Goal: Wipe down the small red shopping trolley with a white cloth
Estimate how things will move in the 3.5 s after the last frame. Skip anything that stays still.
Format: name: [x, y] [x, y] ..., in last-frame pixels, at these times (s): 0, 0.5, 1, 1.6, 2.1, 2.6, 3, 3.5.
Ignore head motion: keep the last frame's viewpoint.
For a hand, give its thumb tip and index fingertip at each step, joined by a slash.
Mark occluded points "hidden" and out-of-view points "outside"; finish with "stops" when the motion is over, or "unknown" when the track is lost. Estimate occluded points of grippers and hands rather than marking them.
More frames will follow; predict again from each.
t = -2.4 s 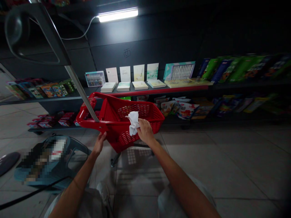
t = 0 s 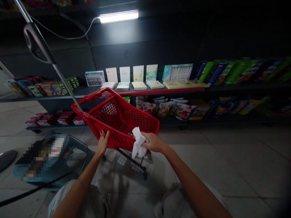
small red shopping trolley: [119, 124] [123, 127] [123, 128] [127, 126] [126, 125] [125, 125] [123, 126] [121, 128]
white cloth: [139, 143] [123, 157] [143, 148] [124, 148] [133, 147] [134, 146] [131, 149] [126, 152]
right hand: [142, 143]/[142, 141] [129, 159]/[127, 153] [146, 144]/[144, 145] [124, 147]/[122, 147] [138, 146]/[136, 147] [136, 145]/[135, 146] [135, 150]/[131, 151] [133, 151]/[128, 153]

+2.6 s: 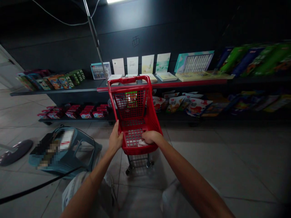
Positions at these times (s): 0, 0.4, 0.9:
white cloth: [142, 143] [140, 145] [135, 148]
left hand: [122, 132]/[119, 120] [119, 134]/[116, 122] [114, 136]/[112, 123]
right hand: [146, 142]/[144, 142] [144, 147]/[140, 148] [142, 148]/[137, 150]

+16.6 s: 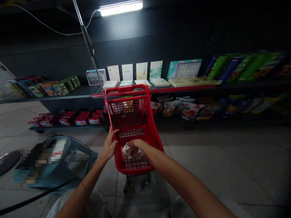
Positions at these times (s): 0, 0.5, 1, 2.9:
white cloth: [131, 151] [132, 161] [122, 145] [118, 145]
left hand: [116, 143]/[119, 130] [115, 143]/[119, 131] [114, 143]/[118, 131] [113, 142]/[108, 127]
right hand: [126, 149]/[128, 146] [125, 147]/[126, 144] [118, 142]/[120, 141] [115, 147]/[116, 145]

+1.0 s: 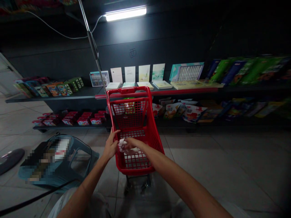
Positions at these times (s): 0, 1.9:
left hand: [117, 143]/[121, 131] [116, 142]/[111, 127]

